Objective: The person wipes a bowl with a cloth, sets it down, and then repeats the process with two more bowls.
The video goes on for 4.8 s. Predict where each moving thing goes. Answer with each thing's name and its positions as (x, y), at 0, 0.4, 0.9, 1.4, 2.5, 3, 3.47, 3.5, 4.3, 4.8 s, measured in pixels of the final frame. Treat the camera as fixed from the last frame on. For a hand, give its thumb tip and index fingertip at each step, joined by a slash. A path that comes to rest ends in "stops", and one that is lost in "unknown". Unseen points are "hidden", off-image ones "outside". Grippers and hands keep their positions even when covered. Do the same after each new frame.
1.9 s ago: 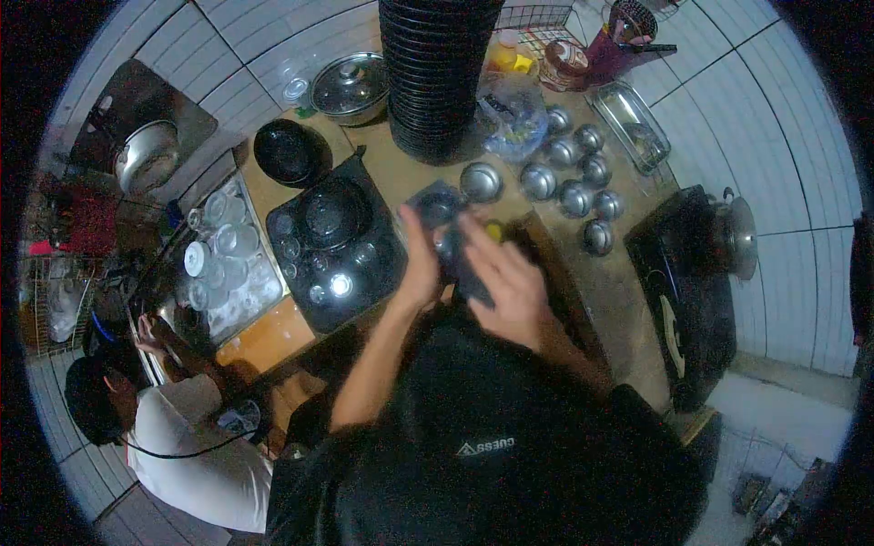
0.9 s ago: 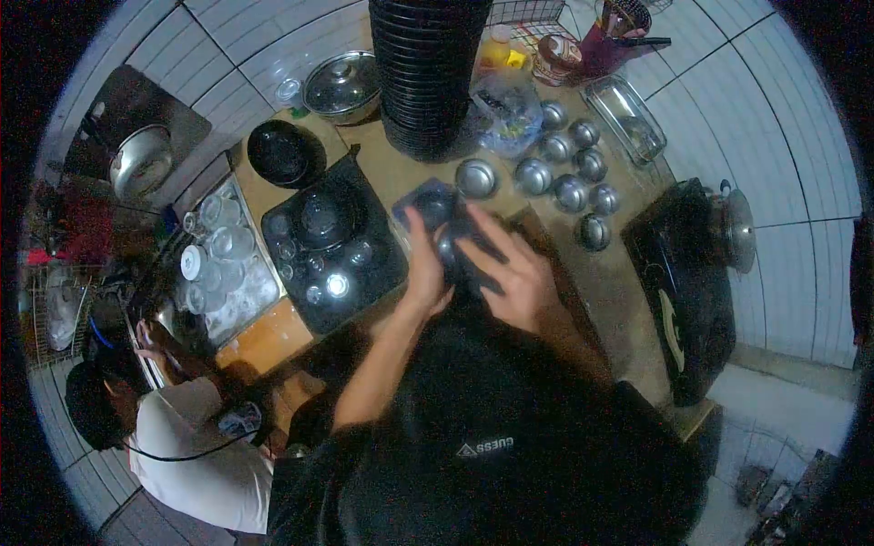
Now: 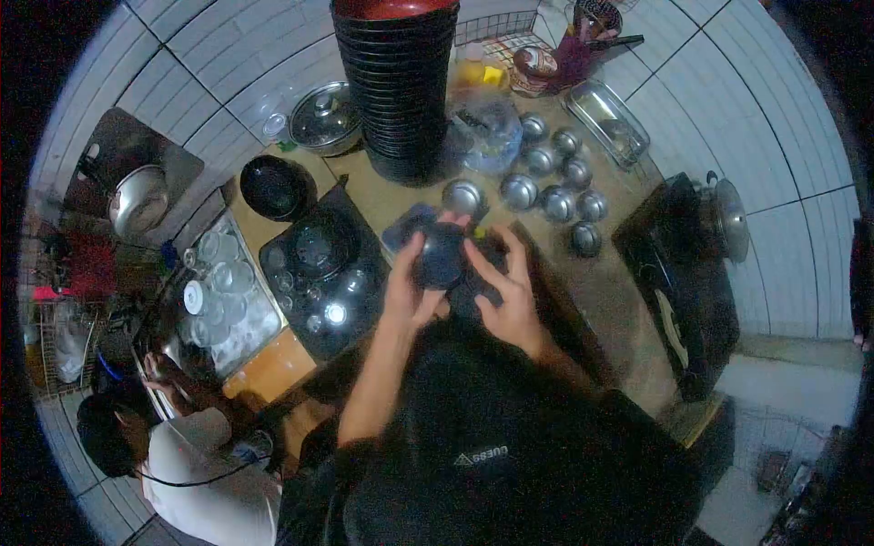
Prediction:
dark cloth with yellow trim: (481, 273) (464, 267) (475, 274) (485, 304) (474, 306) (481, 298) (476, 268) (470, 271) (444, 291) (450, 304)
small black bowl: (440, 255) (449, 264) (458, 264) (472, 282) (444, 273) (443, 268) (431, 259) stops
left hand: (413, 230)/(448, 214) (422, 252)/(434, 238) (456, 276)/(455, 226) (502, 309)/(493, 253) (396, 243)/(442, 231) (399, 241)/(450, 237) (386, 236)/(433, 230) (390, 236)/(435, 232) (385, 246)/(425, 234) (402, 241)/(428, 233)
right hand: (480, 293)/(463, 248) (470, 293)/(442, 241) (478, 293)/(469, 240) (482, 294)/(482, 266) (462, 274)/(470, 265) (466, 276)/(468, 259) (471, 270)/(464, 236) (469, 274)/(459, 240) (443, 284)/(440, 264) (444, 292)/(438, 278)

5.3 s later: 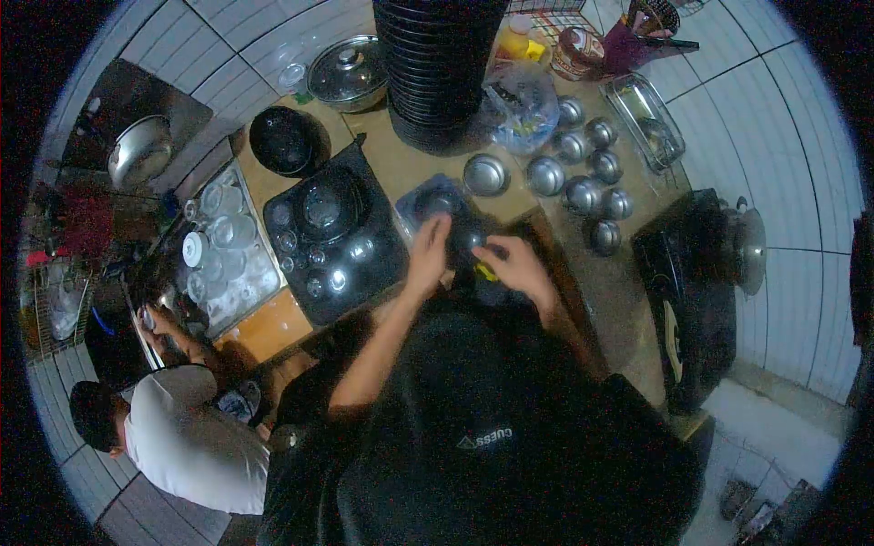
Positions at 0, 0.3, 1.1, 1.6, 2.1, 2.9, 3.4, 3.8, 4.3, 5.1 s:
dark cloth with yellow trim: (492, 280) (490, 265) (507, 232) (505, 226) (505, 230) (497, 250) (498, 268) (494, 264) (498, 269) (481, 270)
small black bowl: (466, 242) (460, 225) (443, 205) (440, 212) (433, 210) stops
small black bowl: (280, 214) (280, 214) (280, 214) (280, 214) (280, 214) (275, 219) (279, 213) (278, 211) (278, 211) (296, 192)
left hand: (442, 219)/(441, 215) (441, 227)/(431, 213) (425, 214)/(407, 198) (426, 214)/(415, 210) (293, 246)/(292, 248) (274, 217)/(263, 210) (278, 215)/(267, 201) (269, 205)/(273, 203) (281, 224)/(255, 198) (306, 220)/(304, 212)
right hand: (476, 251)/(484, 243) (481, 230)/(486, 227) (500, 203)/(498, 202) (495, 199)/(494, 197) (492, 203)/(491, 202) (488, 226)/(486, 225) (491, 244)/(489, 243) (488, 241)/(487, 241) (491, 245)/(489, 244) (465, 240)/(460, 242)

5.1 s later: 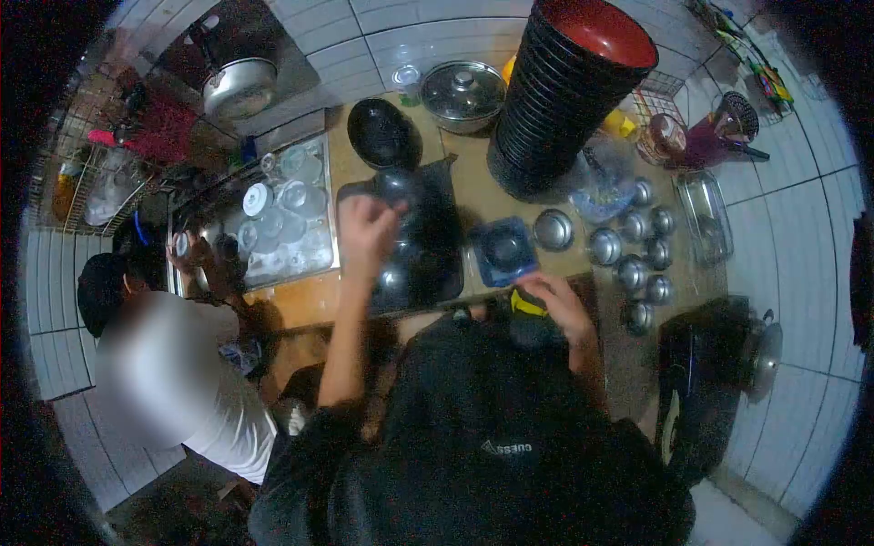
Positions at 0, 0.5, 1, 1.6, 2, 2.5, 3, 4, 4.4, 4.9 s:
dark cloth with yellow trim: (530, 314) (513, 309) (517, 322) (565, 309) (495, 302) (485, 293) (490, 311) (500, 308) (518, 319) (535, 329)
small black bowl: (395, 188) (491, 259) (492, 276) (466, 283) (483, 291) (480, 285) (489, 286) (499, 297) (508, 290) (508, 287)
left hand: (396, 216)/(398, 209) (483, 290)/(486, 286) (464, 262)/(484, 237) (430, 255)/(476, 255) (455, 260)/(491, 262) (450, 254)/(488, 256) (456, 271)/(503, 258) (466, 280)/(505, 267) (462, 263)/(517, 257) (472, 247)/(511, 244)
right hand: (526, 283)/(520, 284) (518, 267)/(512, 262) (516, 284)/(516, 279) (589, 314)/(559, 307) (500, 322)/(503, 282) (485, 326)/(490, 285) (487, 320)/(489, 285) (497, 337)/(508, 298) (513, 326)/(507, 299) (521, 310)/(521, 289)

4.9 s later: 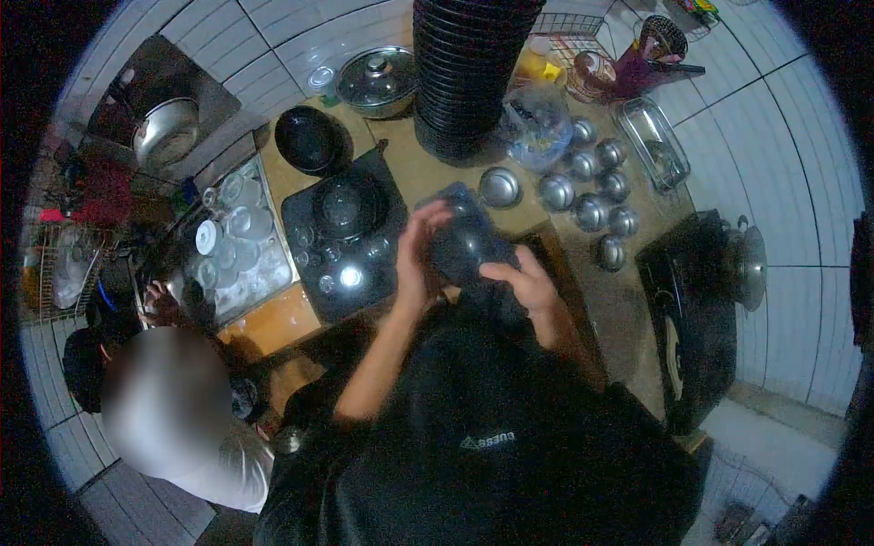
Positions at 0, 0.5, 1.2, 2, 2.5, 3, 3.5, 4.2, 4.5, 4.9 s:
dark cloth with yellow trim: (498, 284) (509, 247) (459, 260) (465, 242) (452, 281) (473, 287) (476, 267) (454, 267) (452, 265) (487, 275)
small black bowl: (459, 248) (450, 245) (447, 257) (437, 244) (439, 243) (456, 245) (428, 255) (441, 267) (444, 260) (451, 251)
left hand: (410, 218)/(451, 206) (431, 217)/(458, 209) (385, 220)/(441, 209) (384, 232)/(434, 213) (413, 262)/(432, 213) (427, 271)/(459, 215) (381, 258)/(434, 227) (380, 230)/(446, 231) (388, 223)/(454, 226) (405, 225)/(452, 222)
right hand: (478, 268)/(473, 248) (502, 246)/(513, 217) (465, 293)/(448, 244) (460, 273)/(459, 217) (451, 287)/(447, 268) (476, 270)/(463, 271) (491, 270)/(484, 241) (465, 301)/(446, 254) (463, 294)/(444, 255) (489, 272)/(490, 240)

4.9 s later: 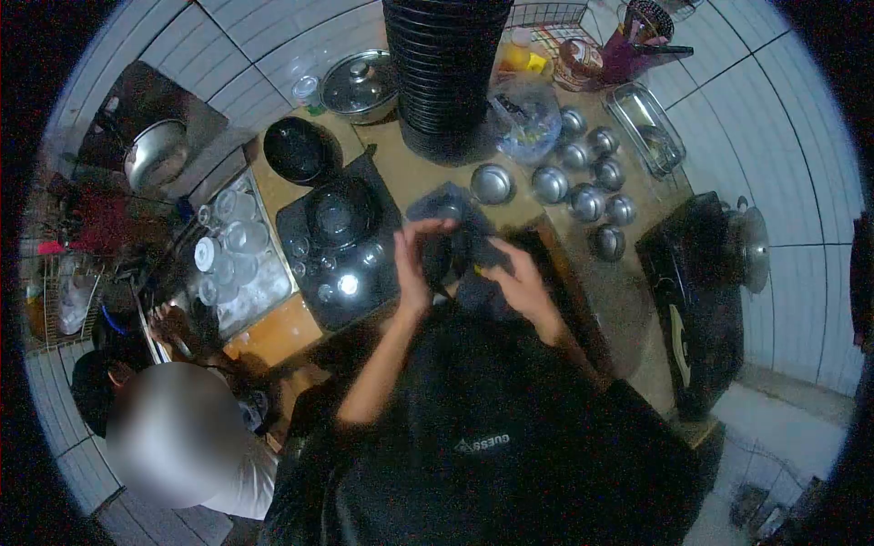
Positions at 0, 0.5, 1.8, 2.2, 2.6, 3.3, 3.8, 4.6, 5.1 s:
dark cloth with yellow trim: (481, 276) (487, 289) (458, 257) (458, 293) (480, 266) (501, 245) (511, 219) (520, 226) (518, 221)
small black bowl: (442, 254) hidden (442, 261) (443, 260) (454, 252) (465, 236) (453, 217) (454, 222) (444, 217)
left hand: (393, 231)/(442, 224) (466, 249)/(465, 219) (410, 228)/(446, 222) (398, 235)/(445, 233) (431, 227)/(453, 226) (442, 227)/(439, 219) (433, 213)/(421, 204) (440, 229)/(438, 233) (375, 218)/(368, 216)
right hand: (483, 273)/(482, 240) (475, 268)/(481, 259) (465, 290)/(452, 260) (450, 300)/(437, 274) (471, 260)/(481, 238) (481, 230)/(490, 206) (502, 209)/(507, 192) (510, 217)/(507, 199) (507, 217)/(501, 210)

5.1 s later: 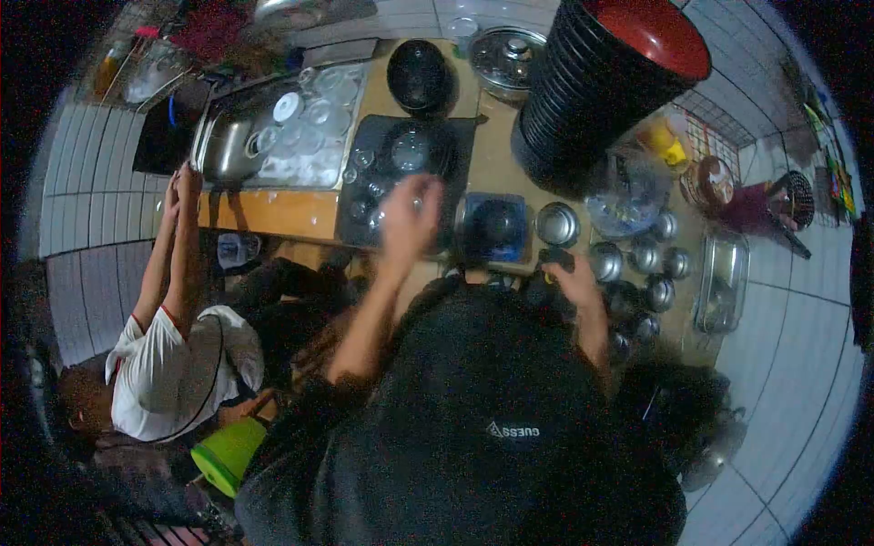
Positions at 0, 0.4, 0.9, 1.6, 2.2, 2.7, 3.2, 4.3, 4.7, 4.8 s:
dark cloth with yellow trim: (552, 276) (544, 279) (531, 287) (528, 288) (528, 283) (529, 280) (531, 287) (559, 290) (555, 280) (554, 280)
small black bowl: (359, 210) (359, 210) (352, 212) (354, 208) (349, 206) (324, 193) (323, 186) (467, 235) (538, 258) (542, 258)
left hand: (434, 188)/(430, 181) (349, 213)/(336, 196) (365, 226)/(349, 197) (363, 225)/(350, 195) (356, 219)/(339, 189) (317, 195)/(328, 179) (302, 180)/(337, 161) (434, 201)/(471, 199) (521, 231)/(542, 236) (524, 236)/(542, 239)
right hand: (545, 265)/(546, 256) (537, 270)/(545, 253) (525, 275)/(532, 264) (524, 276)/(523, 268) (523, 271)/(529, 261) (522, 270)/(523, 263) (525, 276)/(529, 269) (545, 275)/(544, 259) (543, 258)/(543, 255) (544, 257)/(547, 250)

